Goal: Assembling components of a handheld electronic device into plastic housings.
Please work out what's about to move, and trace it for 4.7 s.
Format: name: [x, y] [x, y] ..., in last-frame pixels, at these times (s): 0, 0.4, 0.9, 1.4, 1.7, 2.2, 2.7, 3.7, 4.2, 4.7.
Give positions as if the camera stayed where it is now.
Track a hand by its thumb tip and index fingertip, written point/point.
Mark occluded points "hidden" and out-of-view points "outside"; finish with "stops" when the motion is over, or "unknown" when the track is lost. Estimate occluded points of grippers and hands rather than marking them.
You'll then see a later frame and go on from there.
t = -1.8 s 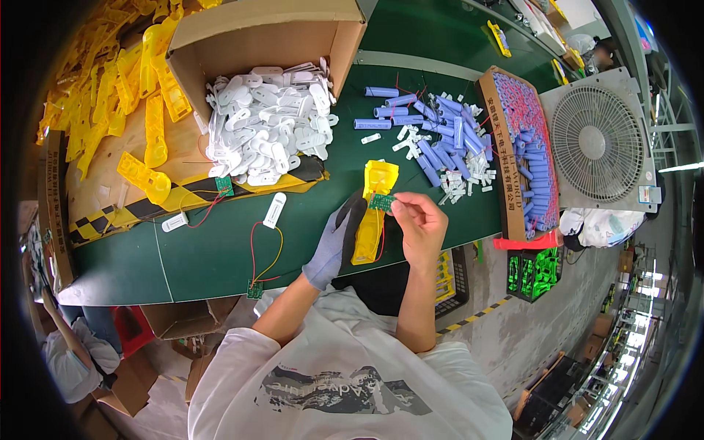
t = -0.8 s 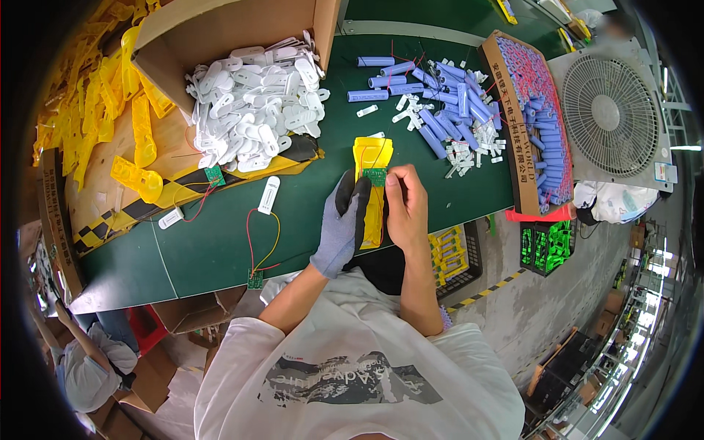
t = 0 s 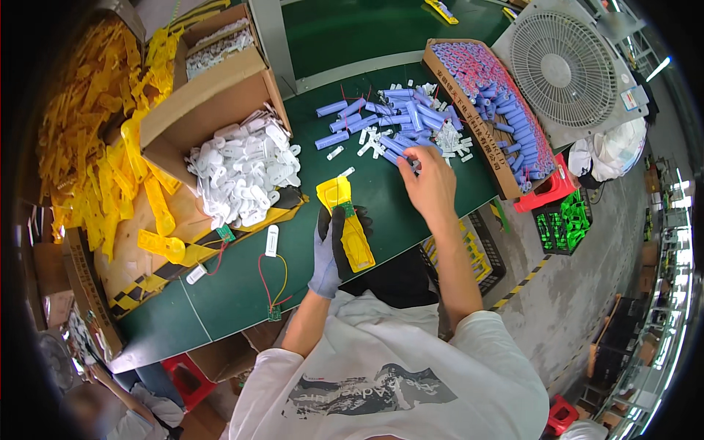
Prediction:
yellow plastic housing: [347, 223] [346, 223] [338, 227] [319, 209] [330, 215] [325, 216] [327, 217] [320, 211] [356, 212] [365, 221]
green circuit board with wires: [344, 210] [343, 210] [333, 214] [318, 195] [328, 198] [323, 202] [325, 204] [313, 195] [342, 207] hidden
white oval plastic cover: hidden hidden [296, 150] [355, 203] [346, 204] [333, 200] [334, 200] hidden hidden hidden
left hand: [339, 207]/[348, 202] [339, 210]/[315, 190] [328, 214]/[320, 193] [314, 195]/[312, 179] [324, 200]/[324, 187] [318, 206]/[317, 191] [323, 210]/[323, 193] [308, 199]/[299, 181] [354, 237]/[353, 202] [351, 232]/[356, 218]
right hand: [401, 161]/[407, 161] [362, 144]/[366, 136] [298, 155]/[304, 149] [342, 207]/[339, 212] [339, 200]/[339, 209] [329, 214]/[328, 193] [334, 215]/[331, 189] [337, 239]/[334, 191] [379, 232]/[384, 203] [385, 240]/[386, 210]

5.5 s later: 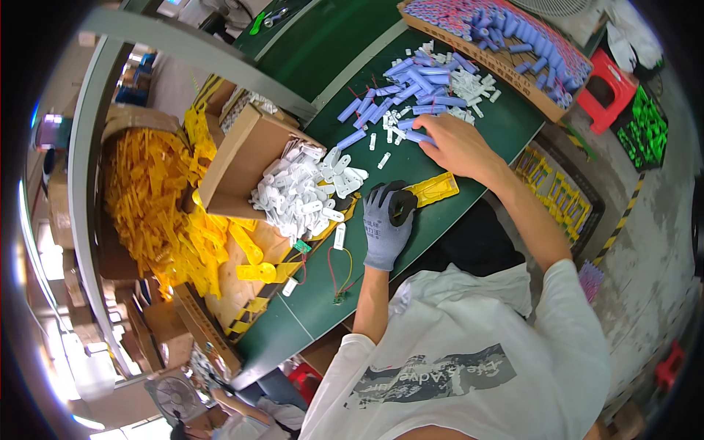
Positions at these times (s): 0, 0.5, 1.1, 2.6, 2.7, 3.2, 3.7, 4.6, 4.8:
yellow plastic housing: [418, 194] [417, 192] [419, 193] [398, 208] [398, 206] [404, 207] stops
blue cylindrical battery: [420, 137] [512, 121] [427, 190] [408, 203] [407, 203] [411, 203] stops
small white plastic clip: hidden [451, 152] [451, 152] [451, 152] [452, 150] [427, 172] [434, 182] [427, 188] [426, 189]
left hand: [411, 206]/[409, 195] [410, 202]/[406, 193] [412, 205]/[406, 195] [401, 220]/[391, 205] [404, 220]/[393, 201] [411, 214]/[403, 201] unknown
right hand: [428, 142]/[428, 133] [511, 120]/[505, 107] [436, 196]/[429, 182] [473, 147]/[471, 137] [463, 155]/[463, 144] [441, 175]/[440, 170] [445, 188]/[443, 179] [436, 186]/[435, 184] [442, 187]/[437, 181]

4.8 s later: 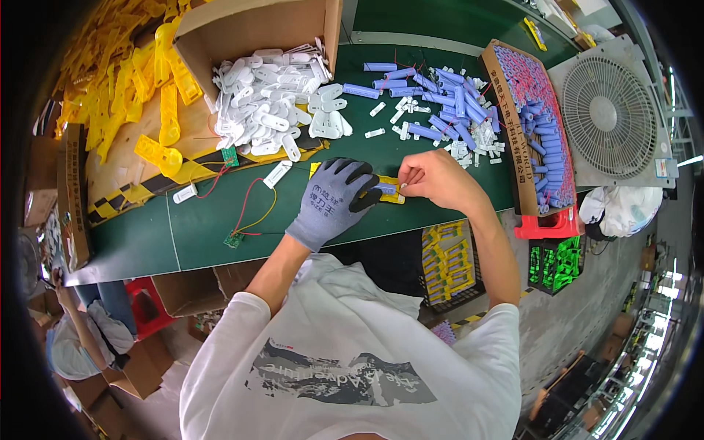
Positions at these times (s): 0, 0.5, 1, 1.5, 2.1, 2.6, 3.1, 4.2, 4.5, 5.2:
yellow plastic housing: [365, 185] [364, 180] [423, 147] outside outside hidden hidden hidden hidden hidden
green circuit board with wires: hidden hidden [406, 138] outside outside hidden hidden hidden hidden hidden
blue cylindrical battery: [382, 189] [381, 183] [436, 154] outside [410, 4] hidden hidden hidden hidden hidden
small white plastic clip: [403, 187] [401, 183] [471, 167] hidden hidden hidden hidden hidden hidden hidden
green circuit board with wires and white tab: [233, 239] [233, 239] [233, 239] [233, 239] hidden hidden [292, 232] [328, 235] [311, 235] [308, 190]
left hand: [371, 197]/[372, 182] [373, 196]/[373, 178] [348, 227]/[348, 191] [249, 238]/[225, 205] [247, 225]/[231, 197] [251, 221]/[246, 211] [276, 218]/[288, 217] [318, 244]/[318, 218] [289, 238]/[300, 224] [288, 197]/[293, 177]
right hand: [407, 193]/[406, 185] [404, 190]/[395, 165] [448, 180]/[452, 151] [419, 8]/[431, 12] [394, 12]/[412, 13] [373, 187]/[374, 187] [312, 227]/[314, 194] [395, 177]/[389, 157] [380, 179]/[374, 166] [361, 220]/[370, 184]

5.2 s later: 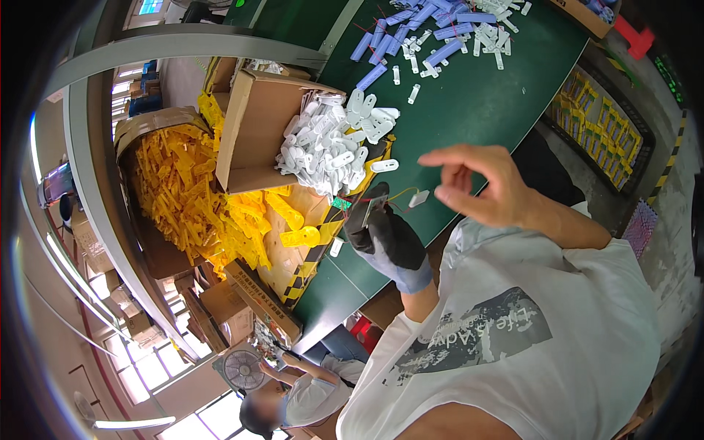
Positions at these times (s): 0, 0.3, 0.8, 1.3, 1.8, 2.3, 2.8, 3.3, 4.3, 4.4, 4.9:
green circuit board with wires and white tab: [375, 206] [425, 174] [432, 178] [444, 201] [451, 214] [453, 198] [443, 199] [438, 173] [434, 132] [435, 131] [441, 133]
yellow plastic housing: [300, 236] [300, 236] [300, 236] [300, 236] [300, 236] [300, 236] [300, 236] [303, 241] [438, 143] stops
left hand: [372, 218]/[367, 200] [423, 196]/[410, 169] [435, 194]/[406, 166] [443, 216]/[428, 204] [452, 227]/[432, 219] [452, 211]/[437, 205] [453, 218]/[431, 192] [304, 250]/[293, 232] [405, 132]/[434, 115] [406, 131]/[426, 110] [411, 134]/[426, 109]
right hand: [446, 186]/[426, 153] [434, 201]/[418, 152] [442, 178]/[429, 166] [461, 204]/[456, 197] [466, 212]/[461, 204] [463, 198]/[463, 190] [457, 196]/[453, 187] [453, 175]/[451, 168] [446, 133]/[445, 127] [448, 133]/[447, 128] [453, 134]/[452, 127]

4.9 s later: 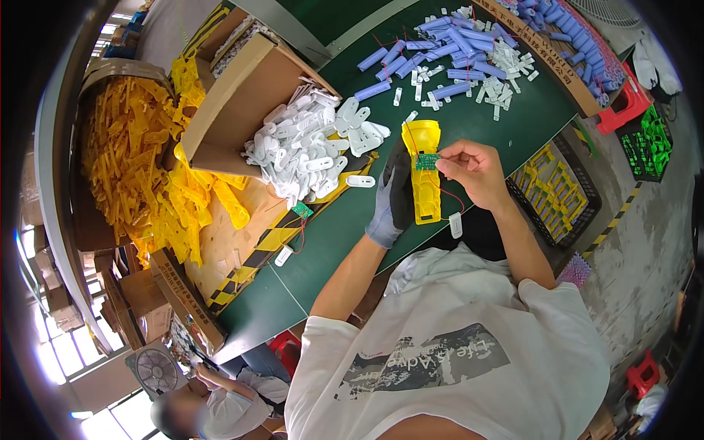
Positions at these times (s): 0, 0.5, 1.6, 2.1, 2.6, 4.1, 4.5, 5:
green circuit board with wires and white tab: [428, 162] [430, 163] [429, 158] [426, 158] [416, 161] [395, 150] [379, 150] [398, 157]
yellow plastic housing: [425, 174] [429, 174] [428, 172] [425, 173] [418, 176] [401, 168] [395, 167] [413, 177]
left hand: [402, 154]/[417, 135] [410, 157]/[420, 137] [421, 162]/[420, 137] [414, 159]/[417, 141] [408, 162]/[404, 140] [389, 154]/[397, 145] [369, 157]/[389, 139] [394, 161]/[357, 141]
right hand: [439, 165]/[439, 159] [442, 168]/[441, 160] [439, 158]/[446, 155] [437, 160]/[440, 161] [431, 164]/[436, 165] [424, 224]/[426, 217] [429, 203]/[427, 168] [443, 222]/[434, 172]

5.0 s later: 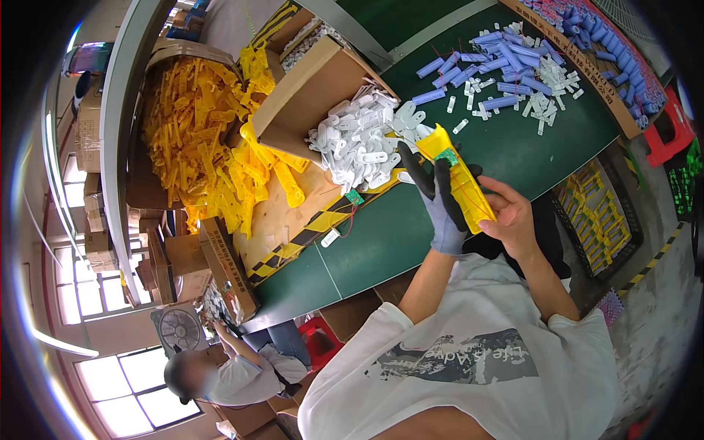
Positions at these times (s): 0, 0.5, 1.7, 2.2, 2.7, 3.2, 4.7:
green circuit board with wires and white tab: [445, 159] [366, 190] [431, 188] [448, 184] stops
yellow plastic housing: [458, 179] [391, 209] [438, 206] [450, 202] stops
white oval plastic cover: [407, 177] [407, 177] [456, 204] [469, 185] [463, 181] [453, 183] [451, 181]
left hand: [441, 163]/[411, 142] [377, 196]/[370, 185] [436, 190]/[429, 176] [444, 184]/[445, 174] [440, 186]/[440, 177] [439, 188]/[437, 175] [442, 194]/[438, 183]
right hand: [481, 226]/[478, 179] [435, 244]/[419, 208] [449, 212]/[451, 204] [462, 182]/[465, 193] [454, 196]/[459, 183] [450, 198]/[448, 172] [456, 192]/[449, 176]

